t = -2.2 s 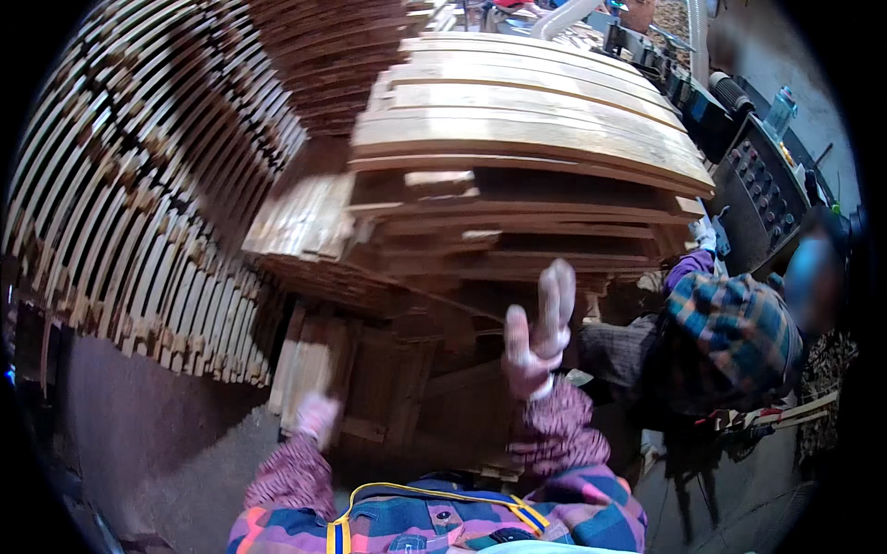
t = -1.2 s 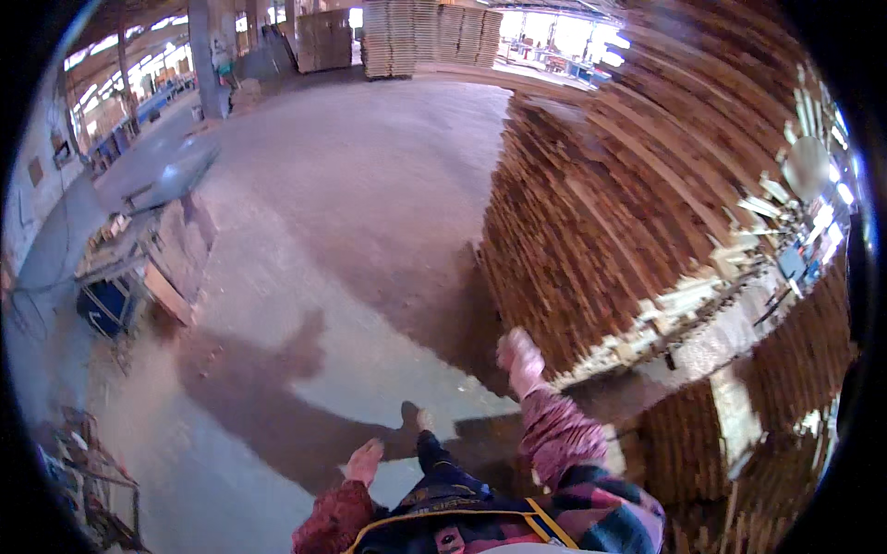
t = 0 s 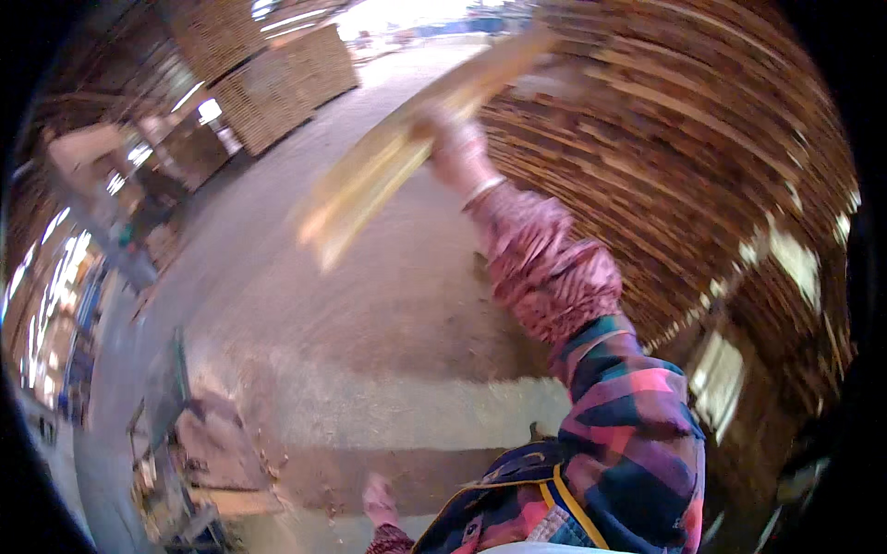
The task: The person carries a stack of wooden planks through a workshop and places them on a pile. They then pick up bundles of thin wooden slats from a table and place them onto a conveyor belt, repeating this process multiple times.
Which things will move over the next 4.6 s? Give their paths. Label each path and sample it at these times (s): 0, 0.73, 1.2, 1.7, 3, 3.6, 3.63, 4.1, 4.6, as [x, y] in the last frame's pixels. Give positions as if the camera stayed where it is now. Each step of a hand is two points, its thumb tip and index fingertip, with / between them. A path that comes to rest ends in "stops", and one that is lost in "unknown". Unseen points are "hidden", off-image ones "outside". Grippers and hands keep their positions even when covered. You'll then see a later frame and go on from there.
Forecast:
bunch of long wooden planks: [409, 132] [693, 339] hidden hidden hidden hidden hidden hidden hidden
left hand: [372, 501]/[369, 492] [687, 449]/[657, 383] [783, 431]/[788, 393] [770, 428]/[767, 405] [547, 491]/[545, 479] [379, 410]/[379, 415] [376, 403]/[376, 408] [331, 256]/[333, 258] [374, 215]/[374, 216]
right hand: [424, 129]/[420, 128] [654, 485]/[685, 432] [809, 440]/[809, 436] unknown

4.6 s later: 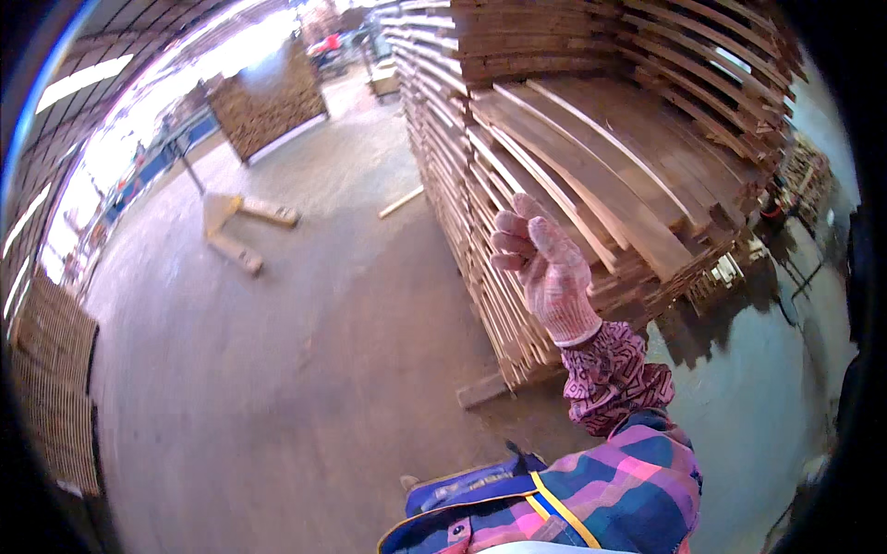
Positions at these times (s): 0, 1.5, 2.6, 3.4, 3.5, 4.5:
left hand: [402, 518]/[399, 517] [293, 261]/[296, 260] [343, 142]/[343, 143] [335, 123]/[334, 125] [339, 117]/[341, 119] [382, 86]/[384, 88]
right hand: [557, 215]/[531, 199] [395, 226]/[396, 226] [391, 128]/[393, 131] [373, 88]/[375, 89] [372, 88]/[372, 89] [399, 80]/[399, 81]

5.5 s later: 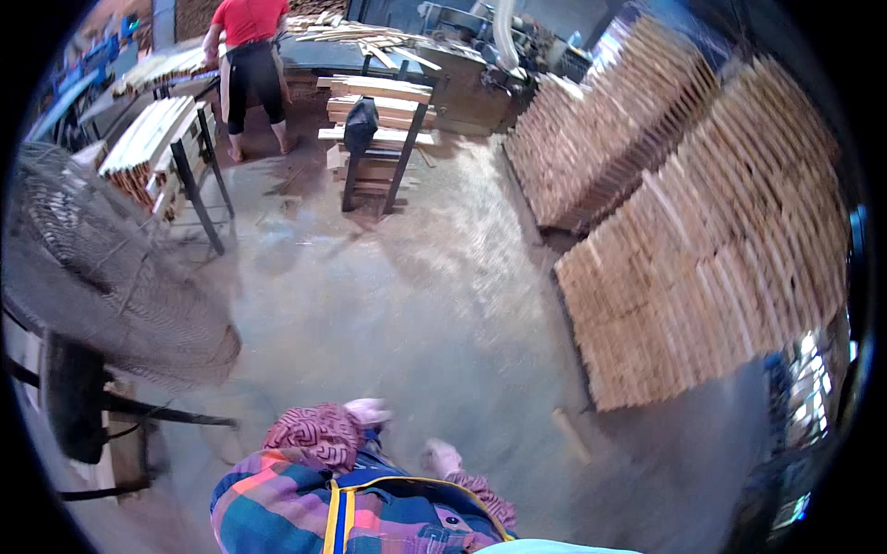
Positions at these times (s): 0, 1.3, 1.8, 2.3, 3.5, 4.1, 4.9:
left hand: [388, 424]/[394, 408] [231, 272]/[230, 277] [160, 276]/[162, 274] [85, 277]/[88, 276] [116, 155]/[119, 157] [135, 96]/[136, 101] [128, 72]/[126, 75]
right hand: [423, 457]/[427, 452] [253, 197]/[247, 201] [169, 212]/[167, 218] [84, 222]/[84, 227] [137, 129]/[137, 130] [184, 59]/[194, 58] [171, 56]/[169, 61]

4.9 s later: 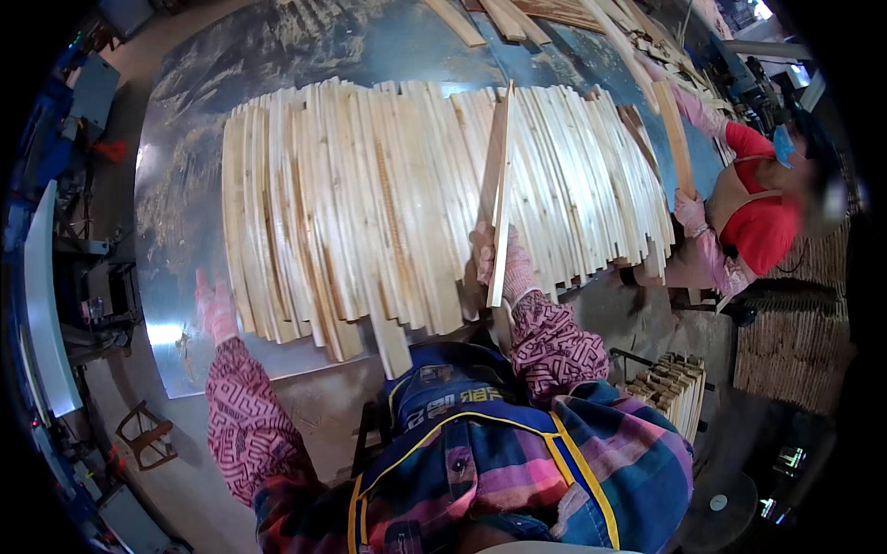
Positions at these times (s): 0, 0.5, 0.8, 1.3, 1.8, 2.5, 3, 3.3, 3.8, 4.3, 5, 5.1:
bundle of thin pale slats: [388, 208] [388, 208] [388, 208] [388, 208] [388, 208] [388, 208] [367, 231] [377, 238] [419, 144] [422, 283] [447, 545] [444, 545]
thin pale wooden slat: [502, 194] [435, 199] [445, 198] [454, 165] hidden hidden hidden hidden hidden hidden hidden hidden
thin pale wooden slat: [230, 215] [230, 215] [230, 215] [230, 215] [214, 232] [239, 218] [236, 221] [236, 221] hidden hidden hidden hidden
left hand: [223, 275]/[207, 272] [262, 264]/[245, 254] [282, 258]/[263, 252] [319, 255]/[280, 226] [230, 281]/[219, 271] [251, 247]/[235, 240] [298, 232]/[292, 236] [305, 270]/[316, 259] [393, 301]/[305, 231] [464, 400]/[374, 398] [472, 534]/[446, 541] [471, 531]/[448, 542]
right hand: [504, 231]/[484, 238] [456, 231]/[450, 247] [457, 240]/[453, 252] [464, 191]/[448, 205] [419, 207]/[437, 190] [436, 226]/[459, 216] [427, 216]/[448, 202] [451, 238]/[456, 228] [524, 189]/[510, 145] [497, 191]/[487, 189] [447, 498]/[431, 487] [436, 499]/[430, 490]

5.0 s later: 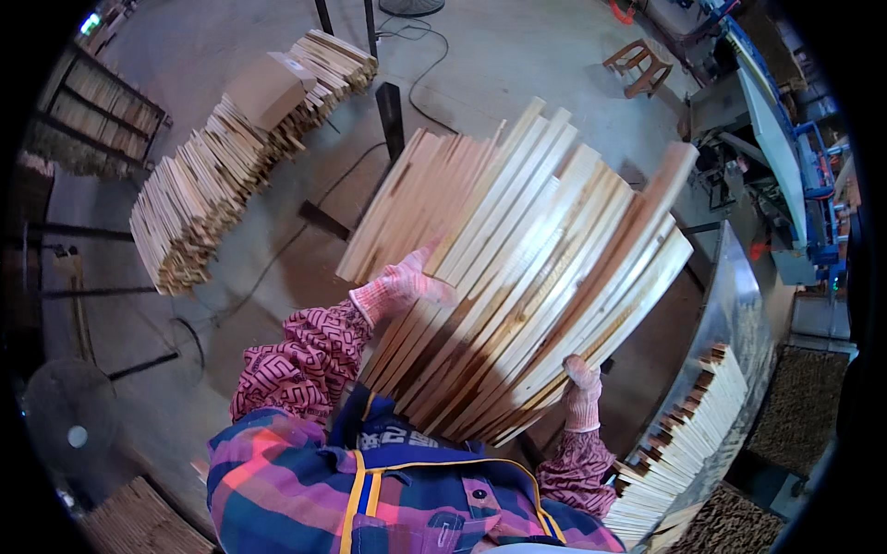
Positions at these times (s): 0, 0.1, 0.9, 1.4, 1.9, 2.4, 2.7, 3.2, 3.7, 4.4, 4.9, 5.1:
bundle of thin pale slats: [520, 284] [494, 259] [488, 204] [475, 209] [475, 209] [475, 209] [475, 209] [475, 209] [475, 209] [475, 209] hidden hidden
thin pale wooden slat: hidden hidden hidden hidden [433, 178] [385, 186] [382, 187] [377, 195] [371, 192] hidden hidden hidden
reddish-brown wooden slat: hidden hidden hidden [461, 190] [461, 190] [492, 224] [491, 228] [481, 243] [481, 243] hidden hidden hidden
left hand: [445, 297]/[451, 243] [414, 279]/[423, 227] [387, 214]/[377, 187] [451, 242]/[440, 217] [418, 223]/[410, 203] [366, 215]/[369, 199] [367, 213]/[363, 196] [374, 192]/[364, 201] [401, 339]/[404, 338] [446, 426]/[447, 416] [607, 470]/[625, 451] [609, 466]/[623, 444]
right hand: [576, 363]/[576, 346] [560, 335]/[557, 330] [473, 241]/[487, 251] [446, 214]/[496, 203] [450, 214]/[499, 201] [485, 248]/[533, 235] [489, 250]/[533, 243] [494, 255]/[522, 246] [435, 388]/[438, 386] [490, 466]/[492, 456] [536, 528]/[536, 523] outside

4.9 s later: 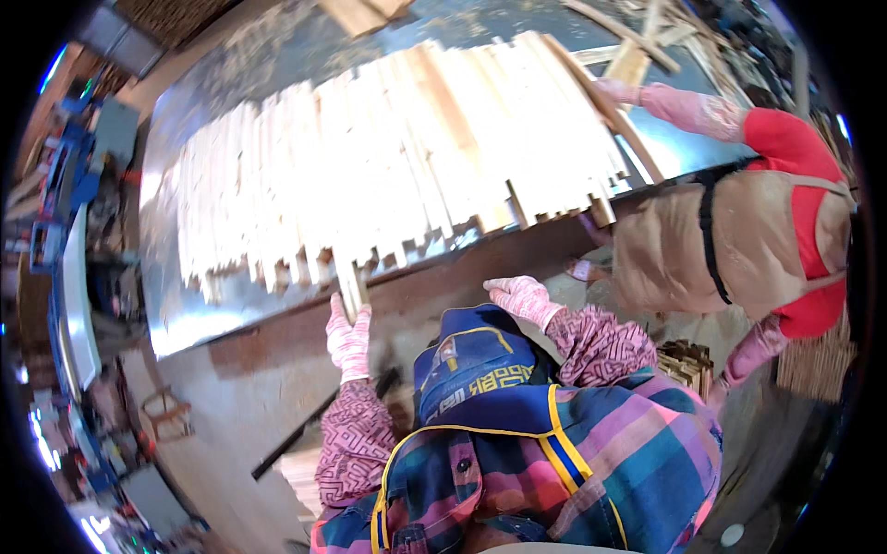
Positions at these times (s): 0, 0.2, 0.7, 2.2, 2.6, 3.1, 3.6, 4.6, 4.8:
wide tan wooden slat: [455, 125] [455, 125] [455, 125] [455, 125] [455, 125] [370, 132] [341, 101] [406, 21] [401, 24]
bunch of wide tan boards: [363, 11] [363, 11] [363, 11] [363, 11] [363, 11] [363, 11] [363, 11] [437, 6] [426, 7]
left hand: [368, 308]/[337, 297] [365, 285]/[336, 284] [359, 313]/[333, 315] [332, 293]/[308, 298] [361, 268]/[334, 261] [378, 177]/[389, 178] [366, 136]/[378, 143] [424, 37]/[403, 30] [417, 32]/[401, 28]
right hand: [495, 292]/[492, 280] [557, 218]/[562, 206] [569, 91]/[582, 113] [449, 228]/[454, 185] [451, 214]/[449, 198] [479, 150]/[475, 148] [455, 136]/[455, 139] [468, 4]/[467, 7] [460, 27]/[448, 17]

